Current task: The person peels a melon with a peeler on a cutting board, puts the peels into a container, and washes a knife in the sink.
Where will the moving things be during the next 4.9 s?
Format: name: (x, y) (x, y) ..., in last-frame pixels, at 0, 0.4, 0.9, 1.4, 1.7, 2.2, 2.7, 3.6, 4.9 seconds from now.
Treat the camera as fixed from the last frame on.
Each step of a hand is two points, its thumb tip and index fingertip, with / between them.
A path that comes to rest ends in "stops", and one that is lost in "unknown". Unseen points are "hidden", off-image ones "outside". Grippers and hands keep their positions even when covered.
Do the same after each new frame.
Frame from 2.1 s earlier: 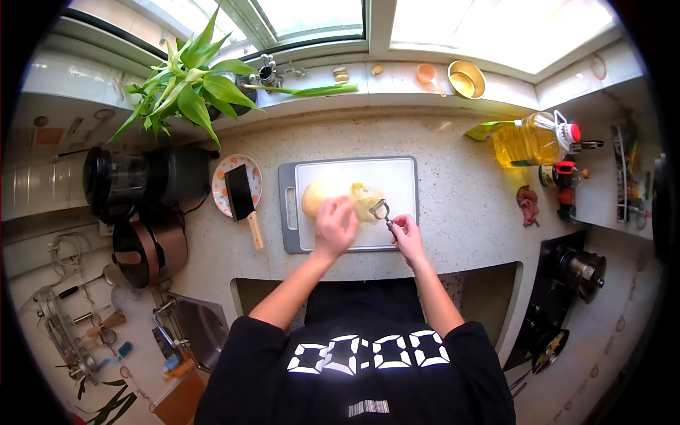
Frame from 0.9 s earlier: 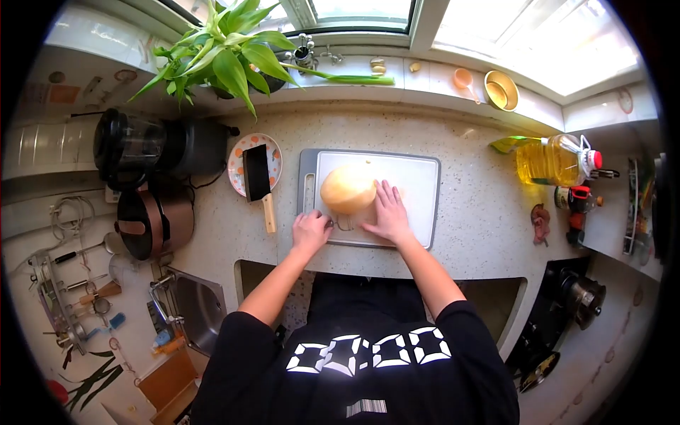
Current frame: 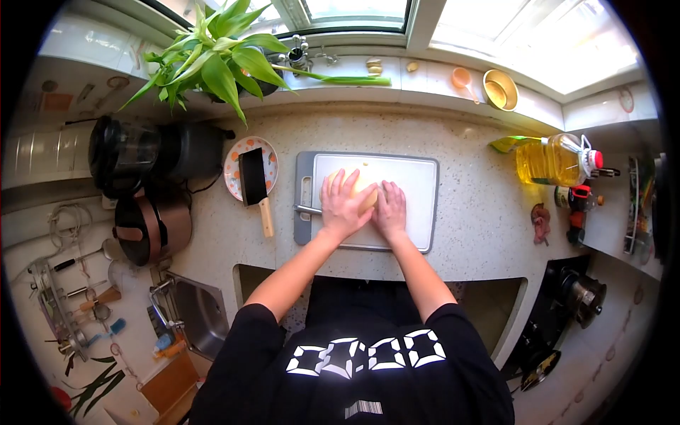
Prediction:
peeled yellow melon: (352, 191) (337, 172) (338, 172) (333, 176) stops
bunch of melon peels: (375, 209) (379, 206) (388, 218) (422, 222) (429, 225) (419, 227) (427, 234) (440, 318) (384, 385)
left hand: (372, 208)/(374, 184) (347, 175)/(341, 157) (357, 174)/(353, 158) (374, 171)/(373, 168) (375, 167)/(374, 165) (376, 162)/(377, 159) (423, 211)/(428, 201) (432, 269)/(439, 263) (414, 367)/(415, 367)
right hand: (370, 208)/(379, 184) (367, 207)/(380, 188) (380, 213)/(386, 219) (430, 203)/(424, 209) (420, 216)/(423, 225) (406, 226)/(414, 224) (428, 209)/(420, 207) (455, 296)/(449, 298) (379, 386)/(380, 382)

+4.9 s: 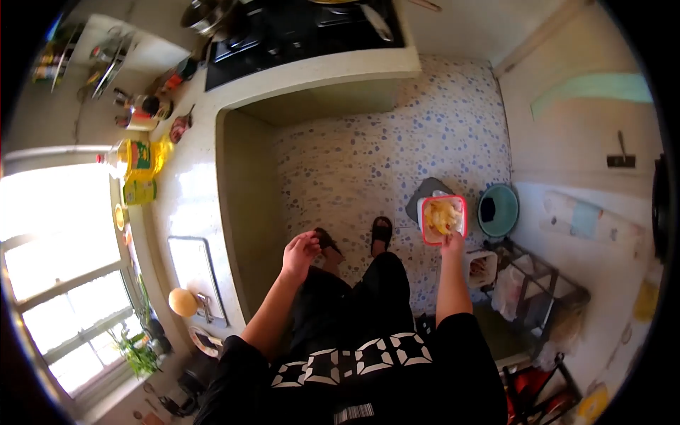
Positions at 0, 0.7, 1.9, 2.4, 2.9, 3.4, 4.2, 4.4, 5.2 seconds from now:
cleaver with wooden handle: (207, 342) (207, 342) (207, 342) (207, 342) (207, 342) (208, 341) (259, 389) (299, 405) (344, 416)
left hand: (306, 237)/(313, 232) (207, 262)/(203, 259) (365, 232)/(369, 228) (307, 251)/(311, 246) (232, 338)/(226, 339) (212, 344)/(218, 340) (262, 384)/(272, 385) (299, 398)/(309, 396) (346, 414)/(355, 412)
right hand: (455, 226)/(453, 222) (393, 209)/(394, 213) (423, 227)/(421, 224) (443, 222)/(449, 215) (351, 234)/(354, 234) (243, 289)/(244, 287) (233, 353)/(232, 350) (252, 380)/(250, 377) (311, 415)/(310, 414)

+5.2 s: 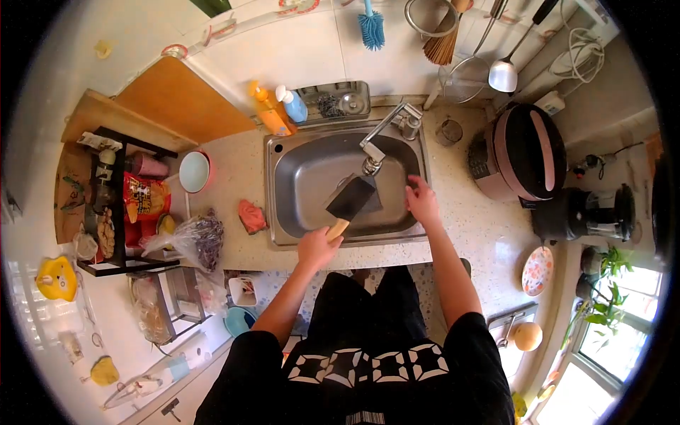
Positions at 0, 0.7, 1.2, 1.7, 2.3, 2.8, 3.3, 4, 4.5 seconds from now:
cleaver with wooden handle: (348, 204) (366, 190) (381, 179) (377, 179) (355, 191) (327, 198) (343, 199) (361, 184) (364, 172)
left hand: (342, 238)/(330, 235) (365, 214)/(353, 218) (379, 177)/(383, 174) (377, 173)/(384, 172) (335, 210)/(353, 210) (316, 225)/(323, 233) (334, 218)/(336, 221) (360, 213)/(353, 197) (366, 199)/(360, 186)
right hand: (407, 188)/(409, 180) (380, 143)/(375, 147) (400, 143)/(375, 157) (374, 168)/(375, 164) (362, 167)/(374, 162) (392, 152)/(369, 153) (375, 158)/(366, 158) (383, 166)/(374, 162) (387, 168)/(377, 165)

